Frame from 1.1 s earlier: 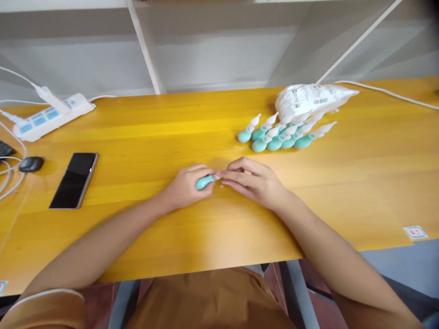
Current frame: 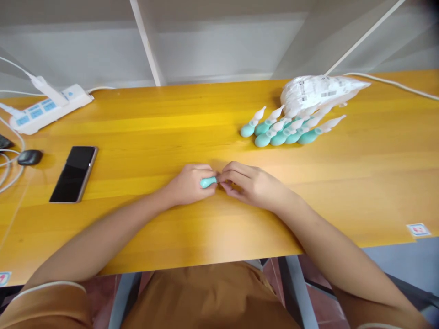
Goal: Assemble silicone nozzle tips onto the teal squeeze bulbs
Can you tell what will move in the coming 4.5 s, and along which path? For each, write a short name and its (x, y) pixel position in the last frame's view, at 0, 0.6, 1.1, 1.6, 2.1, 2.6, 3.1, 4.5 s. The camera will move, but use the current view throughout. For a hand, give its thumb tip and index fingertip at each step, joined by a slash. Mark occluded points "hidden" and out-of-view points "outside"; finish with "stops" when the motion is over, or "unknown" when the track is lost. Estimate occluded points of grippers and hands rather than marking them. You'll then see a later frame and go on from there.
teal squeeze bulb: (209, 182) (210, 179) (208, 175) (209, 177) (212, 179) (212, 181) (213, 179) (213, 168)
white silicone nozzle tip: (219, 178) (220, 176) (218, 173) (219, 174) (220, 174) (221, 175) (222, 176) (226, 171)
left hand: (213, 181)/(215, 186) (212, 181)/(216, 185) (214, 177)/(218, 180) (213, 179)/(215, 184) (215, 182)/(214, 188) (214, 182)/(213, 189) (213, 181)/(213, 188) (217, 172)/(218, 166)
right hand: (225, 183)/(219, 184) (224, 180)/(220, 179) (226, 179)/(218, 177) (224, 177)/(218, 177) (226, 176)/(227, 181) (227, 175)/(227, 181) (229, 173)/(228, 178) (240, 175)/(240, 181)

